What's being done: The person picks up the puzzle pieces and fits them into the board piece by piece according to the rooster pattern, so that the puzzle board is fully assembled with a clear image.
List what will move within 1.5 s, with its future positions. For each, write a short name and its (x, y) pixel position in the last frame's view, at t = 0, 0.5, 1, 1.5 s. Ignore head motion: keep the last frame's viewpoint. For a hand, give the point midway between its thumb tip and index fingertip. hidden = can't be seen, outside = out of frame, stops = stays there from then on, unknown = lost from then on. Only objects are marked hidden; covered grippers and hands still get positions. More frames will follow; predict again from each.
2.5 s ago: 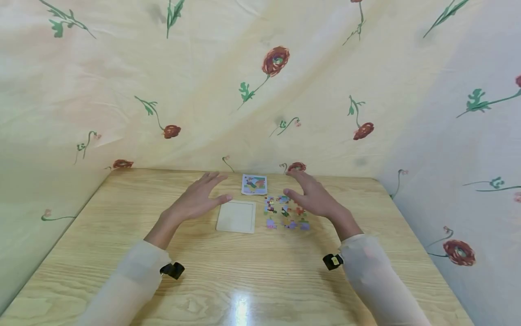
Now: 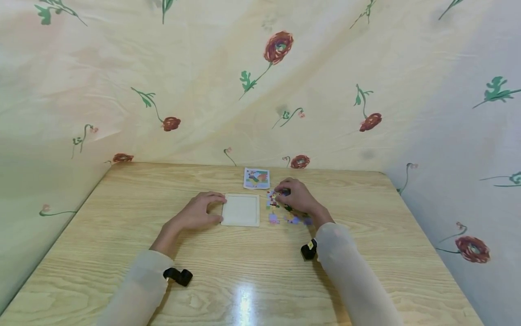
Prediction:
puzzle piece with red sun and rooster head: (272, 194) (272, 194) (265, 193) (252, 192)
right hand: (283, 195) (283, 196) (277, 192) (264, 190)

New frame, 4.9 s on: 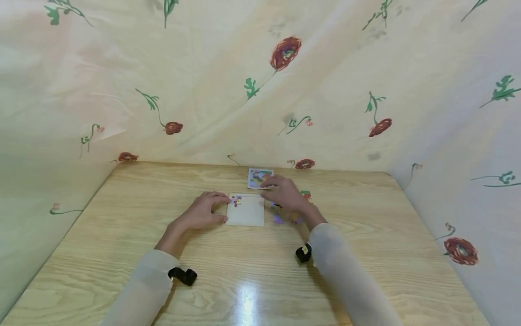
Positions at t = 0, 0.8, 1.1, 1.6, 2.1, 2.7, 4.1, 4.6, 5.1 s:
light blue puzzle piece: (291, 194) (291, 194) (291, 194) (290, 194) (291, 195) (286, 195) (250, 200) stops
right hand: (269, 191) (304, 191) (304, 193) (303, 194) (302, 196) (297, 195) (261, 200) (258, 201) (257, 203)

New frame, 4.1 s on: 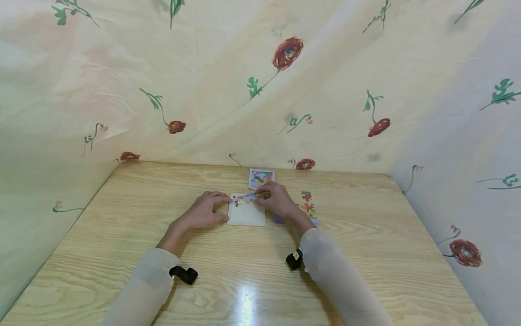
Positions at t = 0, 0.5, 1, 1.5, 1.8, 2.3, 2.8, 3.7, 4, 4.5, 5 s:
right hand: (263, 198) (260, 199) (259, 201) (258, 200) (258, 200) (259, 198) (275, 190) (319, 192) stops

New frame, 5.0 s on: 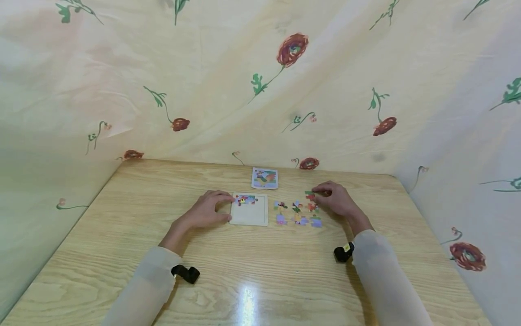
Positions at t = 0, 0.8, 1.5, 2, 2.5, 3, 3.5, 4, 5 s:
green and red corner puzzle piece: (310, 196) (310, 195) (292, 193) (276, 193) (267, 195) (261, 198) stops
right hand: (321, 194) (320, 194) (302, 193) (286, 194) (277, 196) (272, 198) (271, 200) stops

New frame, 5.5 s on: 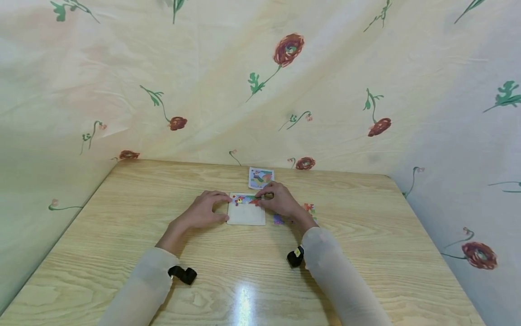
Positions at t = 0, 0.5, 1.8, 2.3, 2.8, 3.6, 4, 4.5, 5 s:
blue, brown and green edge puzzle piece: hidden hidden (277, 206) (277, 206) (276, 206) (256, 203) (246, 203) (239, 203) (236, 205)
right hand: (265, 201) (274, 199) (288, 209) (288, 209) (286, 207) (267, 206) (258, 205) (252, 205) (248, 206)

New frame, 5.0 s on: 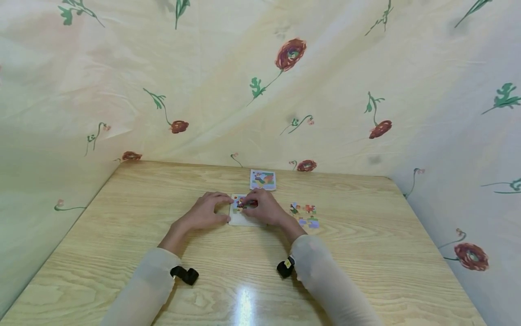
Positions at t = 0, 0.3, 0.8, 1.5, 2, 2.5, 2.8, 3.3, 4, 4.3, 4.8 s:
right hand: (250, 208) (250, 209) (250, 208) (248, 206) (247, 209) (247, 210) (249, 204) (275, 200) (306, 204) (307, 207) (306, 209)

